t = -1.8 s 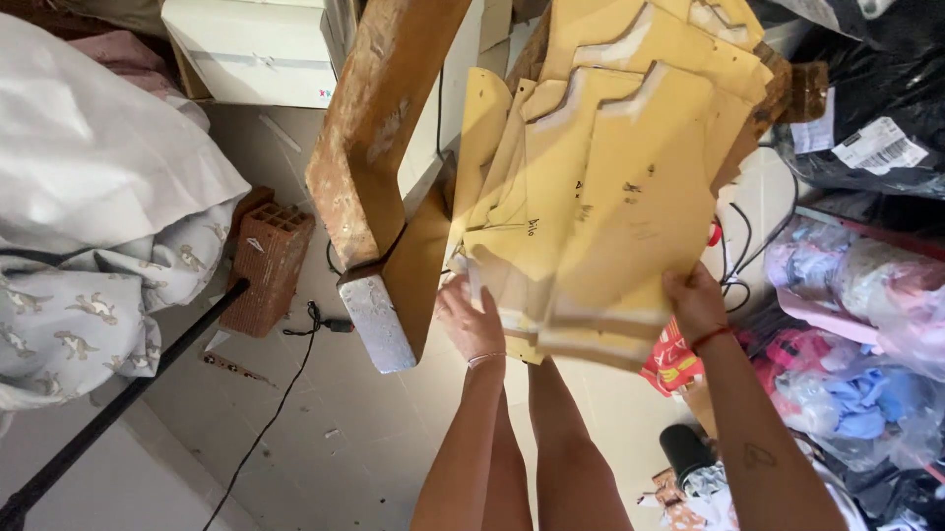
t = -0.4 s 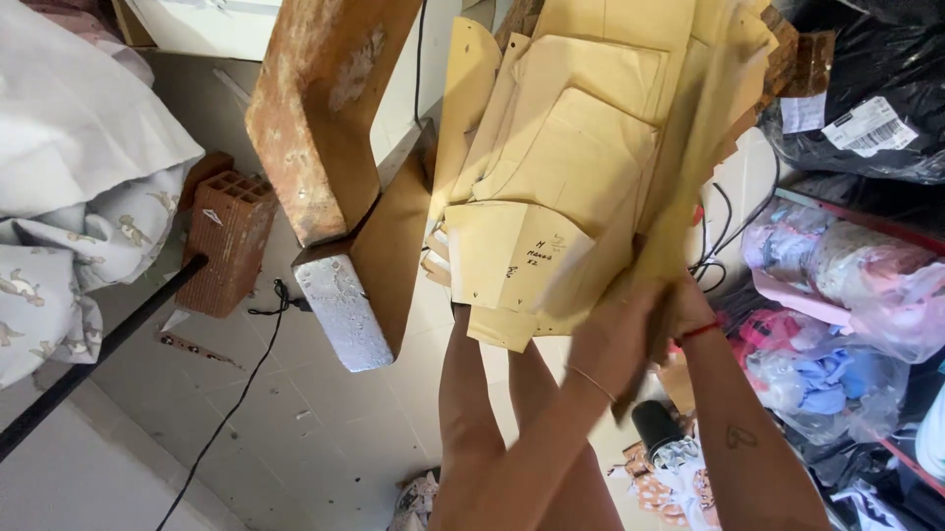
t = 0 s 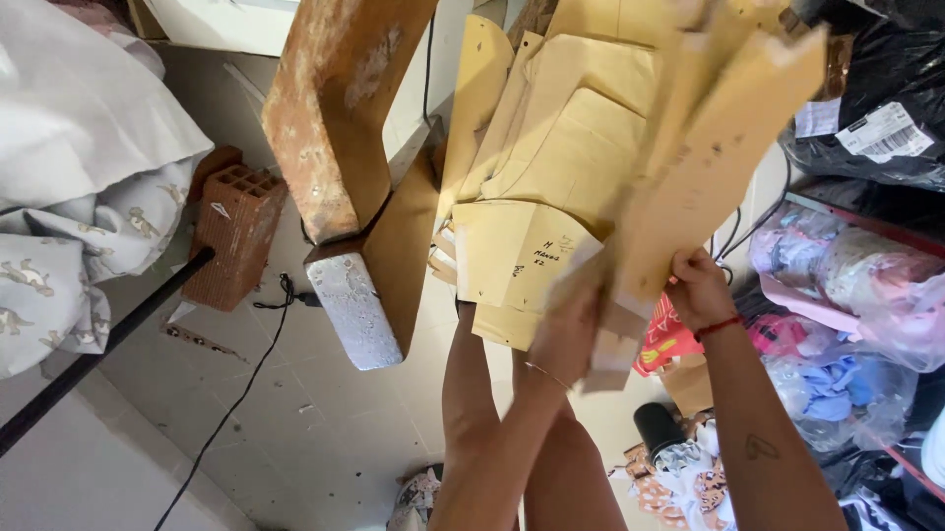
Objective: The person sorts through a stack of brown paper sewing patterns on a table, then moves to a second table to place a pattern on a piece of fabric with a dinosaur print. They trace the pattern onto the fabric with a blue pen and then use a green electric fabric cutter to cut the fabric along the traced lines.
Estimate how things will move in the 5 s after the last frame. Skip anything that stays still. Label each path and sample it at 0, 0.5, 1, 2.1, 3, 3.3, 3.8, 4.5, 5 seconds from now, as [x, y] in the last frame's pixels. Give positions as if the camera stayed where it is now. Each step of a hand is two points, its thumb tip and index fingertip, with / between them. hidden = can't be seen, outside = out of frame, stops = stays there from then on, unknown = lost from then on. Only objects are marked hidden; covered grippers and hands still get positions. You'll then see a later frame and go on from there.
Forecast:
bunch of large brown paper patterns: [701, 177] [615, 156] [615, 156] hidden hidden hidden hidden hidden hidden
small brown paper sleeve pattern marked M: [521, 254] [487, 253] outside outside outside outside outside outside outside
left hand: [585, 306]/[593, 274] [477, 297]/[455, 302] outside outside outside outside outside outside outside
right hand: [677, 256]/[679, 256] [661, 247]/[683, 238] [522, 497]/[521, 427] outside outside outside outside outside outside

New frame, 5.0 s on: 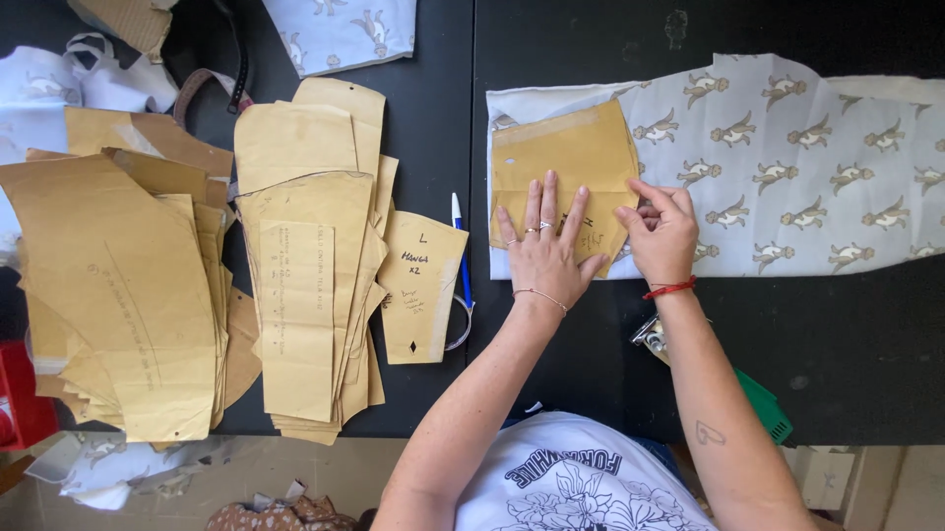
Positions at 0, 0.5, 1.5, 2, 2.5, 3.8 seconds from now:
right hand: [622, 207]/[636, 178] [622, 206]/[635, 177] [626, 208]/[639, 185] [627, 208]/[646, 179] [621, 207]/[647, 174] [607, 187]/[620, 144]

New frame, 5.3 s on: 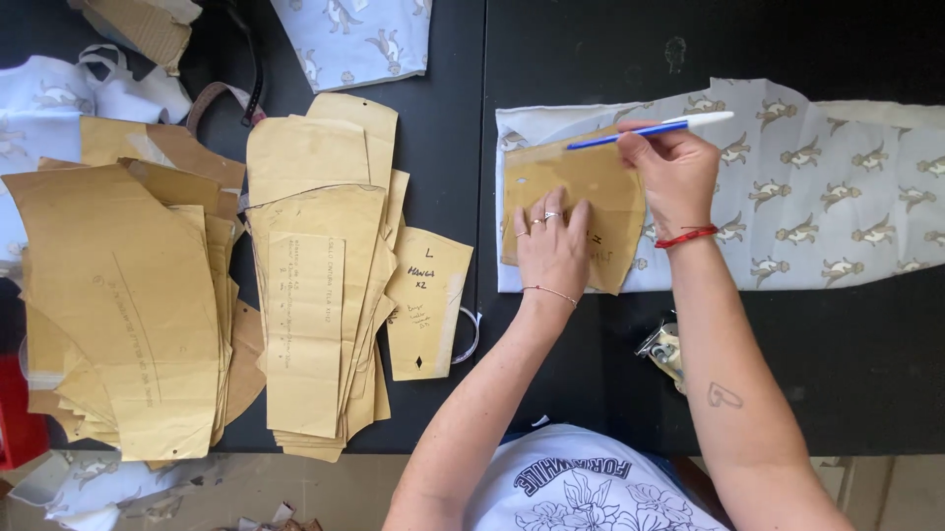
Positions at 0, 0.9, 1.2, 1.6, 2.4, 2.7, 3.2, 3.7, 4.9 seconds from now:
blue pen with white cap: [647, 131] [576, 132] [587, 128] [658, 119] [674, 240] [625, 337] [587, 272] [576, 269] [672, 214]
left hand: [584, 244]/[582, 204] [593, 258]/[568, 178] [593, 259]/[569, 174] [594, 260]/[576, 173] [586, 283]/[614, 178] [596, 289]/[613, 179] [518, 256]/[577, 198] [528, 225]/[583, 197] [591, 280]/[582, 216]
right hand: [616, 131]/[622, 120] [543, 142]/[538, 137] [555, 140]/[550, 138] [623, 126]/[616, 124] [657, 221]/[657, 207] [615, 314]/[619, 306] [555, 281]/[552, 269] [543, 274]/[539, 266] [633, 222]/[641, 229]

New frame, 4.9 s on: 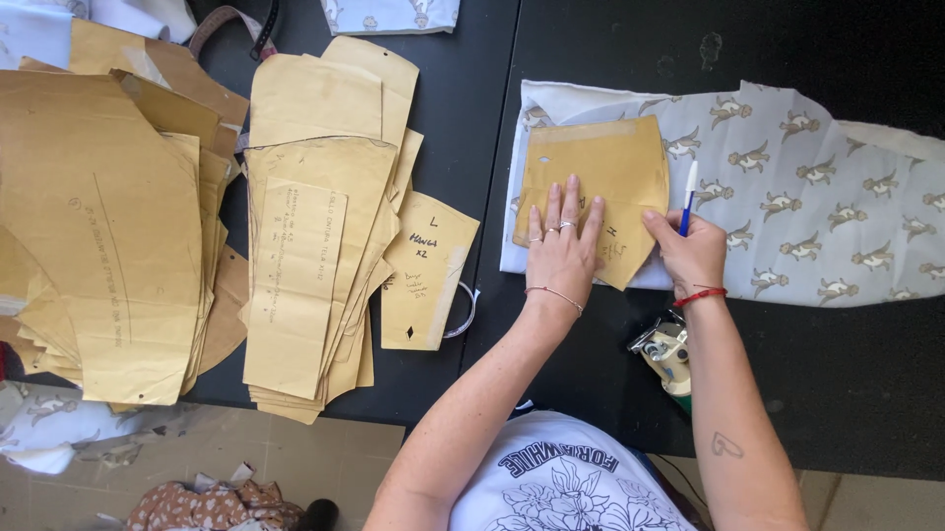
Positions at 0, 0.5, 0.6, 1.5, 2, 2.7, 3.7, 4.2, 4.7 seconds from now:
small brown paper sleeve pattern marked M: [594, 198] [603, 198] [603, 202] [596, 198] [599, 190] [593, 200] [691, 356] outside outside
blue pen with white cap: [687, 209] [697, 207] [698, 210] [696, 208] [588, 185] [577, 72] [819, 369] outside outside
left hand: [596, 267]/[598, 200] [606, 270]/[608, 202] [609, 270]/[610, 204] [603, 265]/[603, 198] [598, 242]/[592, 228] [605, 262]/[604, 197] [627, 350]/[589, 253] outside outside
right hand: [646, 213]/[653, 221] [654, 213]/[662, 222] [656, 214]/[664, 222] [660, 209]/[667, 216] [548, 213]/[545, 201] [544, 121]/[542, 116] [751, 385]/[792, 364] outside outside

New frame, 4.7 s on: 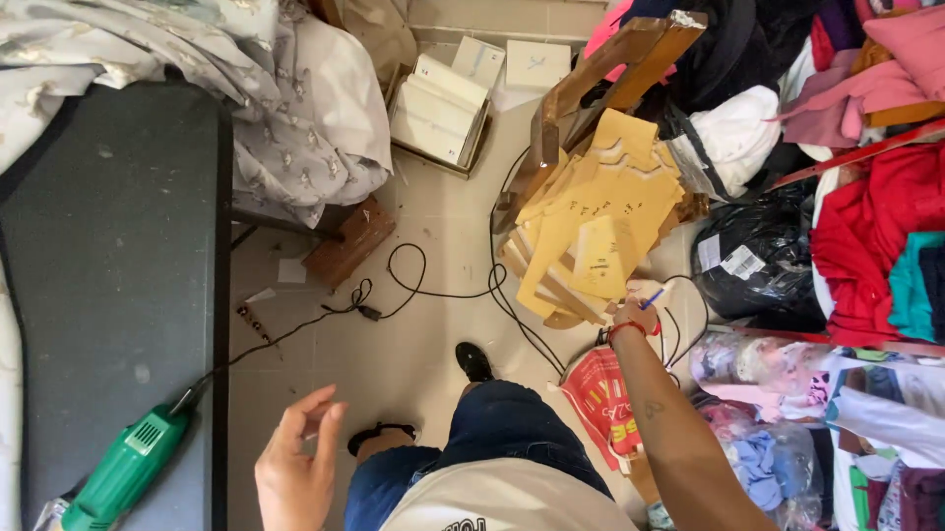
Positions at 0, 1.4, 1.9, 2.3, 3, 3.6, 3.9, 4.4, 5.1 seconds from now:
blue pen with white cap: [650, 299] outside outside outside outside outside outside stops
green electric fabric cutter: [121, 472] [121, 472] [121, 472] [121, 472] [121, 472] [127, 500] outside outside outside
left hand: [336, 409]/[334, 393] outside outside outside outside outside outside outside unknown
right hand: [632, 297]/[634, 296] outside outside outside outside outside/[69, 525] outside outside outside

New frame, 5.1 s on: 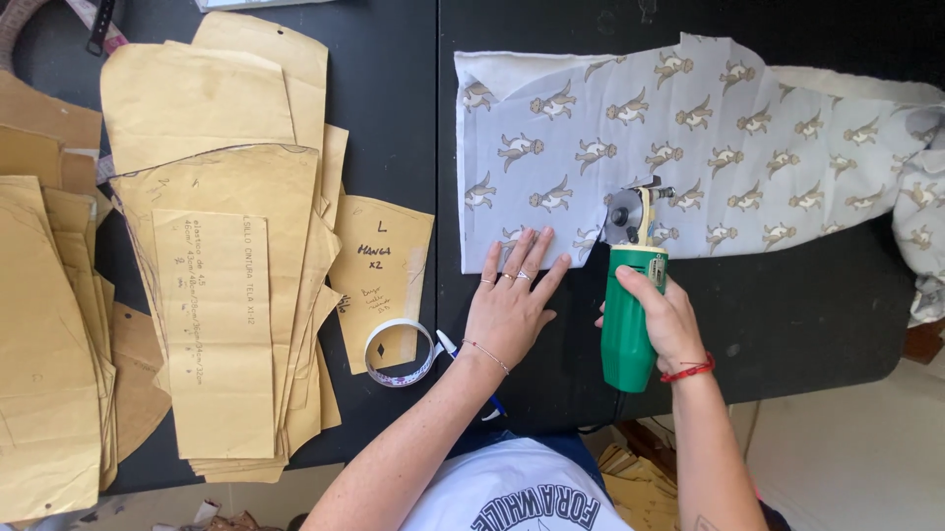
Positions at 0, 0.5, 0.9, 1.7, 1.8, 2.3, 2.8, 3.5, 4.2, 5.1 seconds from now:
green electric fabric cutter: [632, 292] [667, 225] [693, 166] [716, 335] [713, 325] [683, 321] [635, 335] [588, 404] [448, 452] [362, 372]
right hand: [595, 269]/[602, 282] [613, 215]/[627, 220] [622, 153]/[633, 160] [694, 330]/[681, 286] [684, 321]/[672, 273] [650, 311]/[640, 254] [599, 304]/[599, 253] [557, 334]/[564, 283] [474, 331]/[504, 321] [419, 222]/[468, 223]

